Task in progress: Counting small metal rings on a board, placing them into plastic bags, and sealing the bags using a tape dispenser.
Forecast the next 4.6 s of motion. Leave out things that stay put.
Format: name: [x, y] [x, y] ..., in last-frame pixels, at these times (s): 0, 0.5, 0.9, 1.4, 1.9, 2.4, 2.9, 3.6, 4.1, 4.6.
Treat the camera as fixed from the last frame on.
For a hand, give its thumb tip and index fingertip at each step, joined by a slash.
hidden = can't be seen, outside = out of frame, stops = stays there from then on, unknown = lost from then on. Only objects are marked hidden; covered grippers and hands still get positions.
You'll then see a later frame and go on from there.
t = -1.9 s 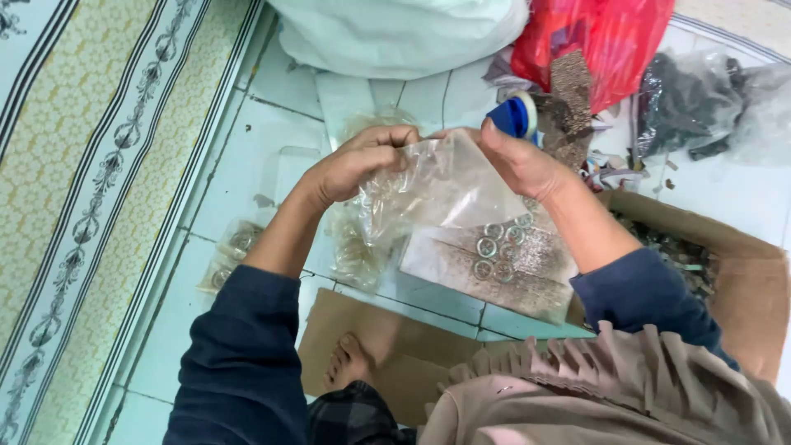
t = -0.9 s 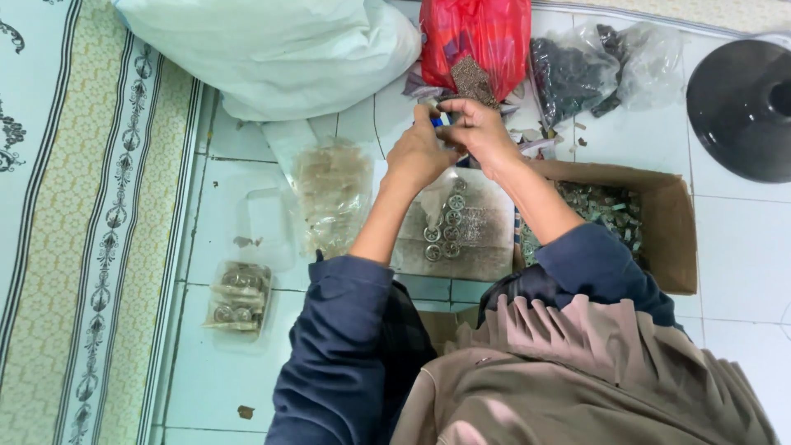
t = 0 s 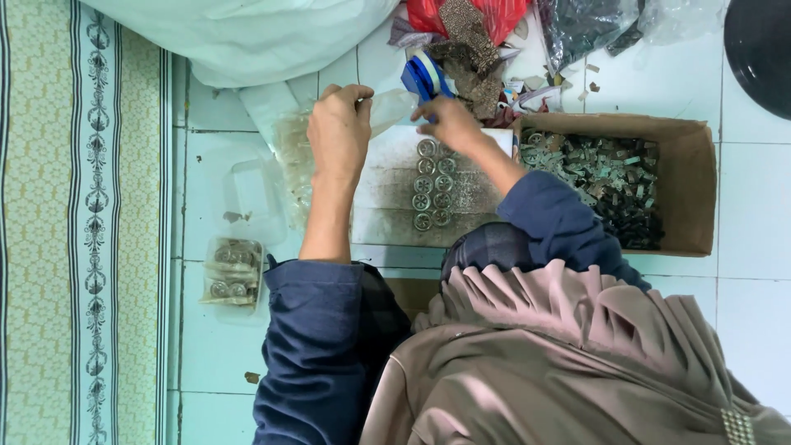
clear plastic bag: [388, 111] [400, 112] [406, 112] [406, 132] [398, 131] [399, 130] [414, 125] [406, 150] [409, 141] [413, 139]
small metal ring: [426, 148] [418, 142] [411, 137] [402, 131] hidden hidden hidden hidden hidden hidden
small metal ring: [446, 150] [446, 150] [446, 150] [448, 147] [448, 102] hidden hidden hidden hidden hidden
small metal ring: [425, 167] [425, 167] [425, 167] [425, 167] [425, 167] [425, 167] [425, 167] [429, 129] [390, 135] hidden
left hand: [364, 102]/[369, 94] [385, 110]/[385, 107] [395, 106]/[396, 106] [388, 121]/[394, 108] [382, 125]/[385, 119] [379, 117]/[392, 106] [367, 131]/[398, 102] [376, 141]/[396, 136] [376, 131]/[398, 104] [374, 136]/[403, 109]
right hand: [417, 132]/[412, 122] [433, 125]/[434, 118] [423, 103]/[417, 96] [450, 151]/[445, 134] [458, 105]/[462, 92] [406, 144]/[404, 130] [425, 148]/[423, 127] [435, 130]/[437, 121] [449, 94]/[447, 89] [453, 169]/[446, 147]

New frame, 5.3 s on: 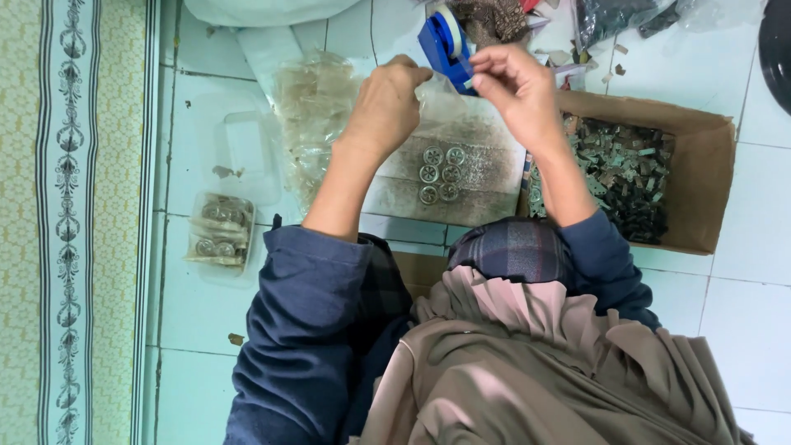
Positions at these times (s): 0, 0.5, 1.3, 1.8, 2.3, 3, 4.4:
small metal ring: [455, 156] [455, 156] [455, 156] [468, 125] hidden hidden hidden
small metal ring: [433, 156] [433, 156] [433, 156] [433, 156] [433, 156] [455, 136] hidden
small metal ring: [429, 174] [429, 174] [429, 174] [429, 174] [429, 174] [429, 174] [451, 145]
left hand: [397, 96]/[428, 74] [395, 104]/[438, 80] [397, 122]/[414, 109] [406, 101]/[420, 100] [405, 104]/[439, 93] [406, 113]/[446, 86] [407, 100]/[429, 86]
right hand: [476, 78]/[472, 62] [458, 164]/[448, 148] [463, 166]/[452, 138] [468, 129]/[475, 110] [480, 91]/[474, 80] [459, 136]/[457, 131] [446, 148]/[443, 140]

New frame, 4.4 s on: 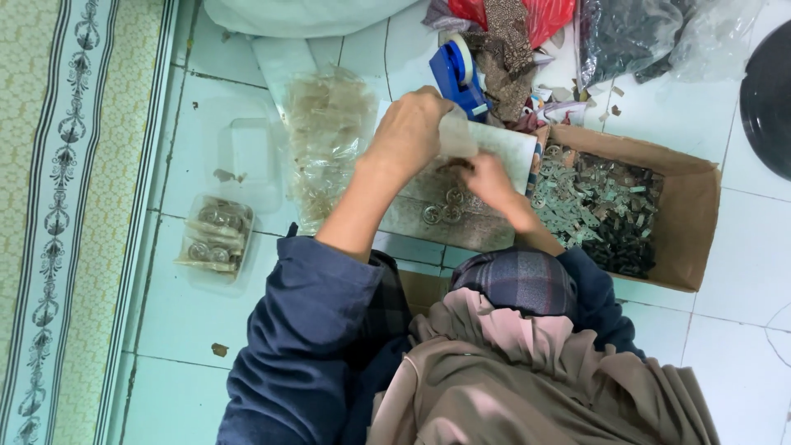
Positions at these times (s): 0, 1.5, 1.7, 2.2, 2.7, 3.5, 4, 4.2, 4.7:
clear plastic bag: [454, 136] [472, 145] [474, 145] [470, 146] [480, 140] [471, 143] [472, 142] [472, 143] [460, 156]
small metal ring: [455, 197] [504, 133] [466, 142] hidden hidden hidden hidden hidden hidden
small metal ring: [451, 214] [451, 214] [451, 214] [451, 211] [493, 162] hidden hidden hidden hidden
small metal ring: [431, 215] [431, 215] [431, 215] [431, 215] [431, 215] [431, 215] [480, 174] [518, 151] hidden
left hand: [425, 121]/[447, 110] [434, 143]/[455, 141] [448, 140]/[469, 137] [439, 149]/[452, 145] [458, 144]/[474, 134] [430, 143]/[461, 131] [434, 136]/[469, 113] [436, 136]/[468, 109] [442, 134]/[491, 117]
right hand: [453, 170]/[450, 161] [510, 130]/[514, 124] [497, 130]/[496, 115] [455, 222]/[444, 198] [491, 163]/[492, 157] [433, 225]/[422, 197] [474, 179]/[475, 171] [526, 149]/[535, 143] [487, 161]/[487, 158]

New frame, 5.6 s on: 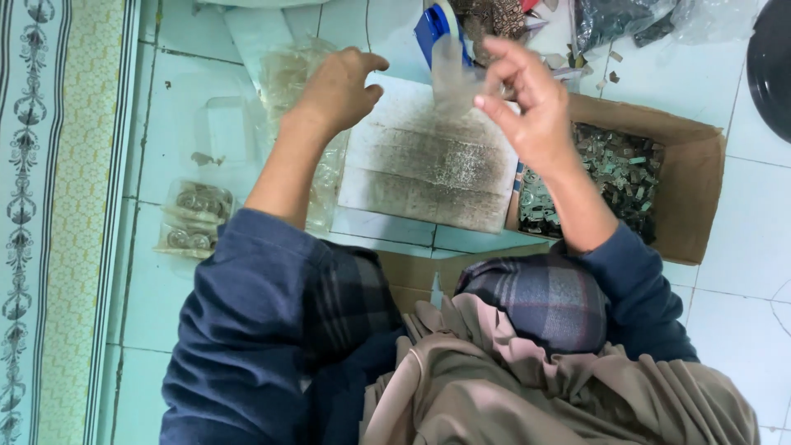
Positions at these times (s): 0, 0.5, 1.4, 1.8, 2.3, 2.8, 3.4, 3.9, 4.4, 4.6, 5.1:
clear plastic bag: [454, 84] [464, 169] [472, 181] [463, 174] [468, 175] [465, 175] [463, 157] [469, 149] stops
left hand: [374, 88]/[384, 65] [394, 139]/[402, 126] [453, 185]/[468, 152] [443, 157]/[453, 126] [442, 181]/[464, 159] [445, 212]/[452, 206] [435, 177]/[439, 152] [452, 189]/[467, 170] [456, 174]/[460, 167] [448, 161]/[451, 158] [446, 156]/[456, 149]
right hand: [477, 91]/[487, 42] [472, 238]/[467, 220] [473, 161]/[475, 142] [472, 148]/[474, 125] [467, 172]/[469, 143] [489, 213]/[467, 197] [477, 185]/[499, 156] [470, 178]/[476, 161] [471, 180]/[472, 168] [481, 169]/[478, 166] [479, 163]/[482, 153]

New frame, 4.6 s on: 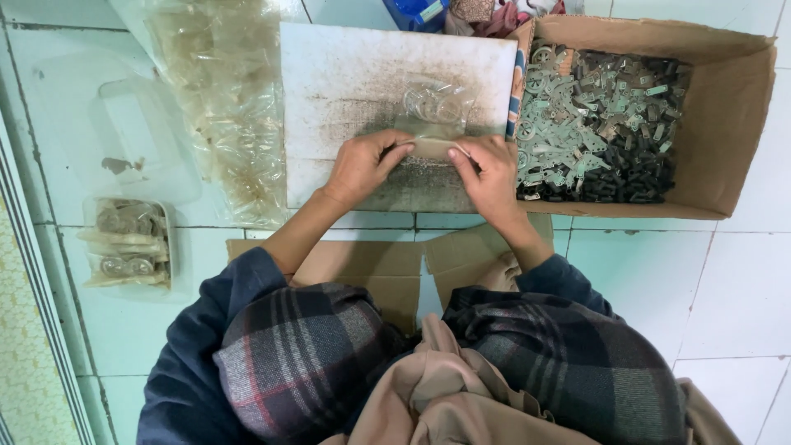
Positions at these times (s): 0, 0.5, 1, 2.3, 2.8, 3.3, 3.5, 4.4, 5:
clear plastic bag: [435, 120] [434, 119] [436, 119] [435, 116] [422, 102] [423, 105] [418, 106] [423, 109] [426, 109]
left hand: [409, 147]/[414, 141] [408, 136]/[419, 127] [421, 147]/[423, 140] [415, 137]/[410, 130] [406, 117]/[390, 117] [402, 119]/[413, 113] stops
right hand: [453, 149]/[450, 145] [450, 141]/[452, 130] [436, 159]/[448, 139] [447, 137]/[458, 129] [437, 110]/[454, 102] [447, 16]/[450, 5] outside [453, 26]/[455, 32] [439, 111]/[444, 107]

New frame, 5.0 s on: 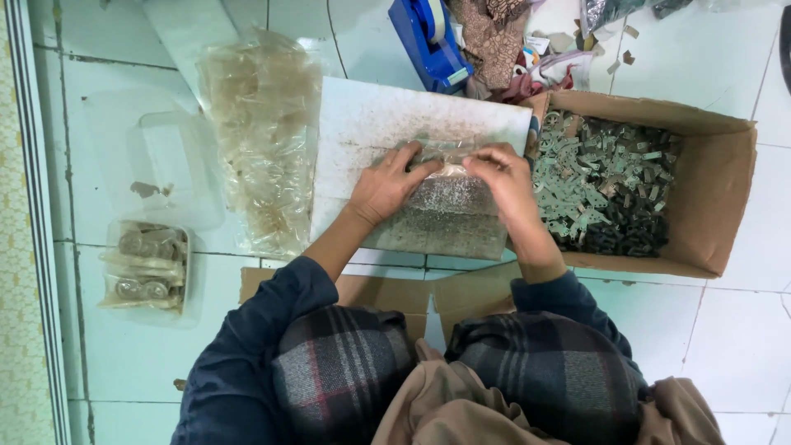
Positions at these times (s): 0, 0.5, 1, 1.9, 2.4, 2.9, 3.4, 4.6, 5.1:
clear plastic bag: [447, 158] [436, 156] [348, 198] [105, 298] [132, 310] stops
brown patterned cloth: [493, 40] [493, 40] [493, 40] [493, 40] [493, 40] [493, 40] outside [492, 40] [391, 24]
left hand: [426, 172]/[438, 163] [418, 177]/[429, 168] [339, 227]/[320, 196] [119, 317]/[75, 309] [213, 175]/[195, 134] [452, 85]/[456, 52] [464, 95]/[472, 76] outside outside
right hand: [462, 163]/[466, 159] [450, 159]/[468, 133] [364, 186]/[367, 168] [134, 319]/[121, 299] [254, 152]/[243, 132] [534, 46]/[528, 35] [495, 42]/[485, 40] outside [517, 12]/outside

